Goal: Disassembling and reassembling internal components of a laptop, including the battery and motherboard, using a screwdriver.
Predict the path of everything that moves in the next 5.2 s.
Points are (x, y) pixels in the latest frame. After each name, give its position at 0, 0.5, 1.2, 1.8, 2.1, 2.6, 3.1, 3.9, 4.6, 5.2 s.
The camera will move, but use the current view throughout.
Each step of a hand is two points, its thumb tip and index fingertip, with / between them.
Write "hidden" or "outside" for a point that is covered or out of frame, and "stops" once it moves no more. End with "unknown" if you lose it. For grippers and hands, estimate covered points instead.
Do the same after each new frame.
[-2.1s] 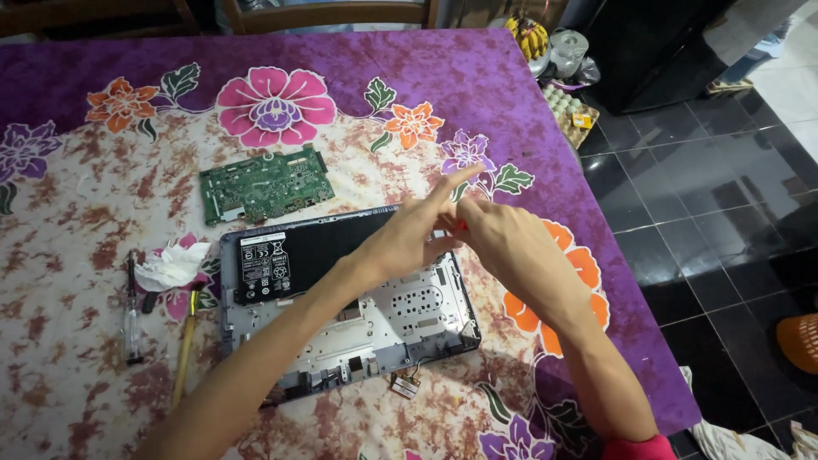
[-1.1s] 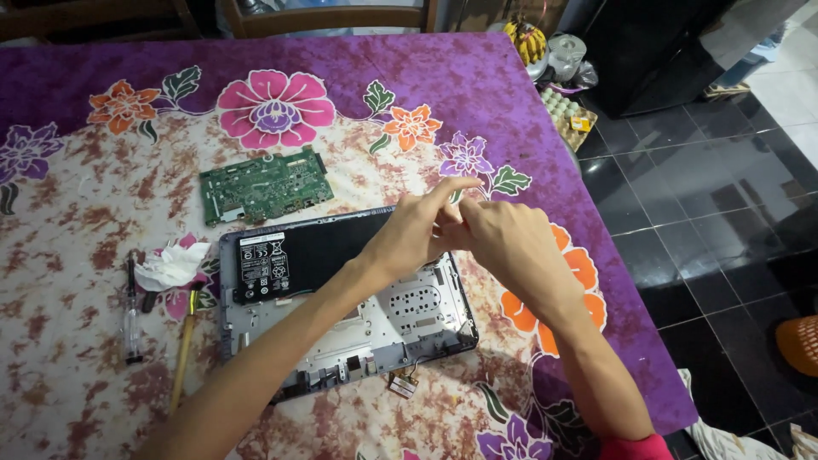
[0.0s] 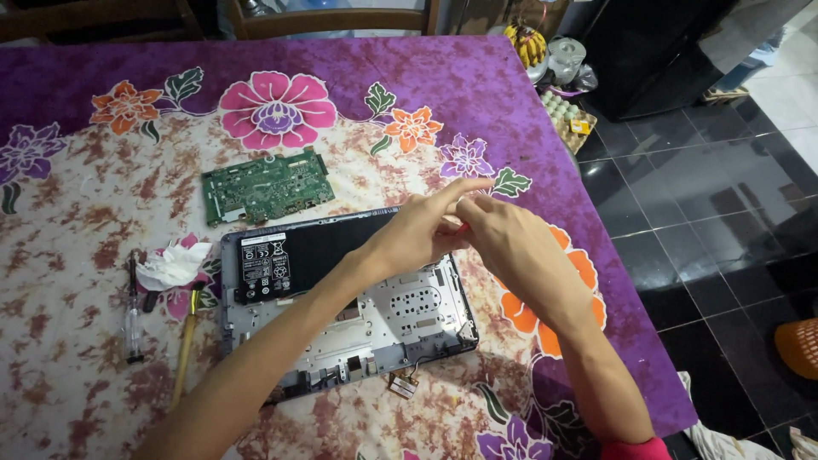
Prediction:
left hand: (473, 246)/(496, 181) (476, 241)/(484, 191) (459, 231)/(492, 180) (469, 238)/(487, 177) (479, 243)/(487, 179) (480, 242)/(491, 180) (474, 243)/(485, 182) (477, 251)/(494, 177) (474, 250)/(493, 179) (479, 246)/(490, 177)

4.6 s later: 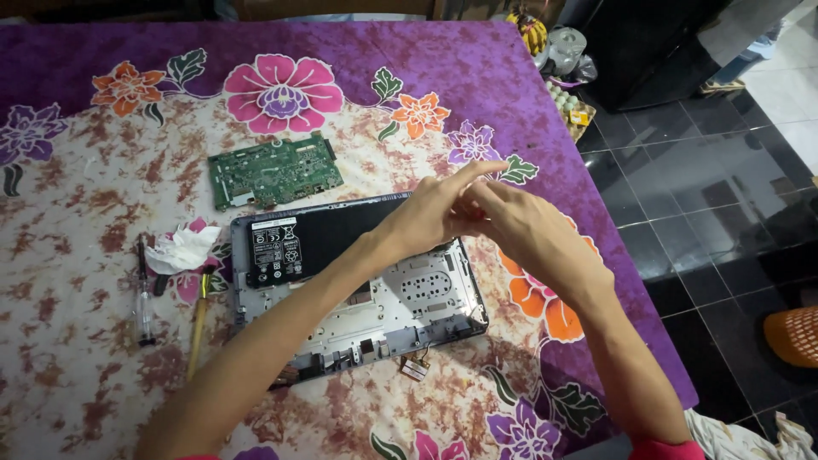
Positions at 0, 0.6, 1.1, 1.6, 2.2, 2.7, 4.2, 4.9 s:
right hand: (475, 228)/(478, 210) (474, 221)/(482, 213) (478, 214)/(490, 203) (471, 222)/(471, 202) (475, 223)/(485, 211) (470, 217)/(482, 206) (456, 214)/(475, 209) (472, 223)/(483, 211)

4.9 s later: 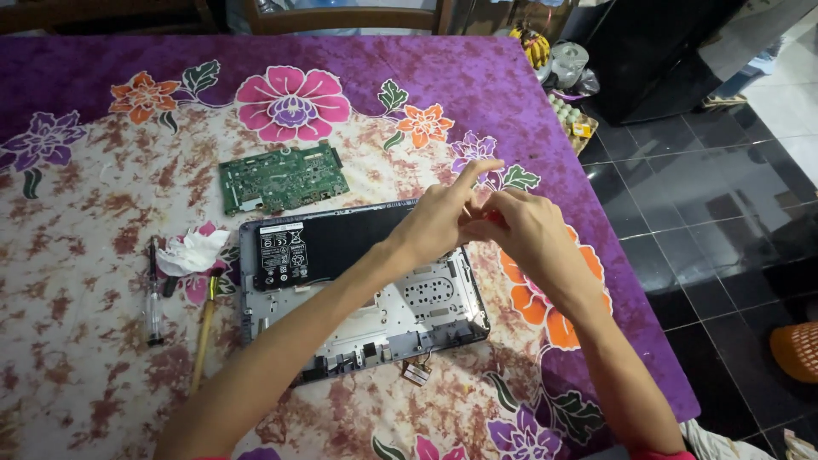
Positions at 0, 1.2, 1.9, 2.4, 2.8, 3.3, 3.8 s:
left hand: (493, 237)/(504, 165) (489, 234)/(491, 202) (491, 237)/(512, 182) (495, 234)/(506, 187) (492, 233)/(503, 177) (496, 226)/(495, 153) (486, 228)/(496, 164)

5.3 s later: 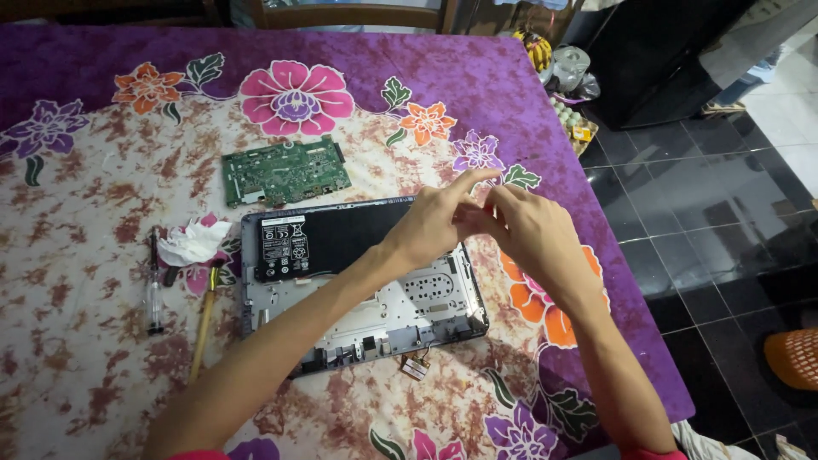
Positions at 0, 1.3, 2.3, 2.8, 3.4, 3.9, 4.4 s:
left hand: (495, 229)/(503, 172) (494, 228)/(512, 182) (503, 227)/(503, 184) (499, 222)/(493, 162) (491, 226)/(496, 129) (489, 223)/(498, 143) (488, 227)/(504, 162)
right hand: (476, 217)/(493, 212) (479, 222)/(486, 211) (477, 217)/(493, 210) (479, 219)/(496, 210) (472, 219)/(476, 210) (483, 220)/(491, 210) (485, 219)/(490, 210)

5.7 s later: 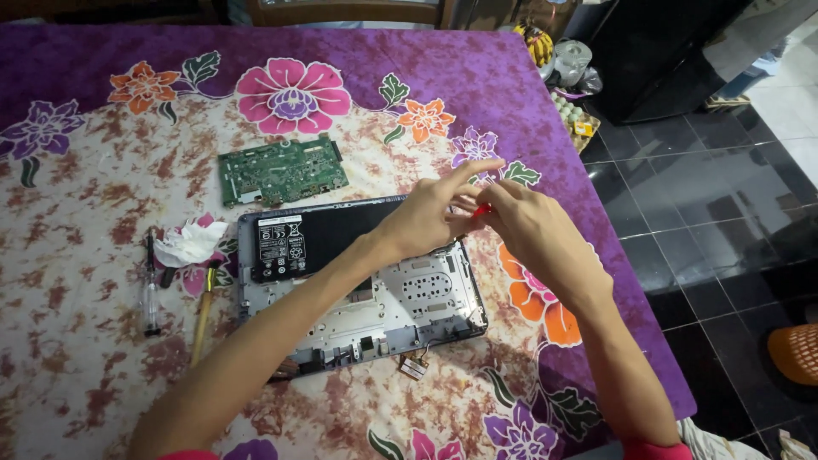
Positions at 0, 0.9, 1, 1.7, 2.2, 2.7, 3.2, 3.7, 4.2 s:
left hand: (490, 225)/(504, 162) (495, 227)/(511, 166) (490, 221)/(504, 165) (487, 215)/(503, 180) (492, 218)/(497, 154) (491, 222)/(501, 157) (488, 224)/(502, 161) (493, 220)/(504, 173) (471, 221)/(509, 156)

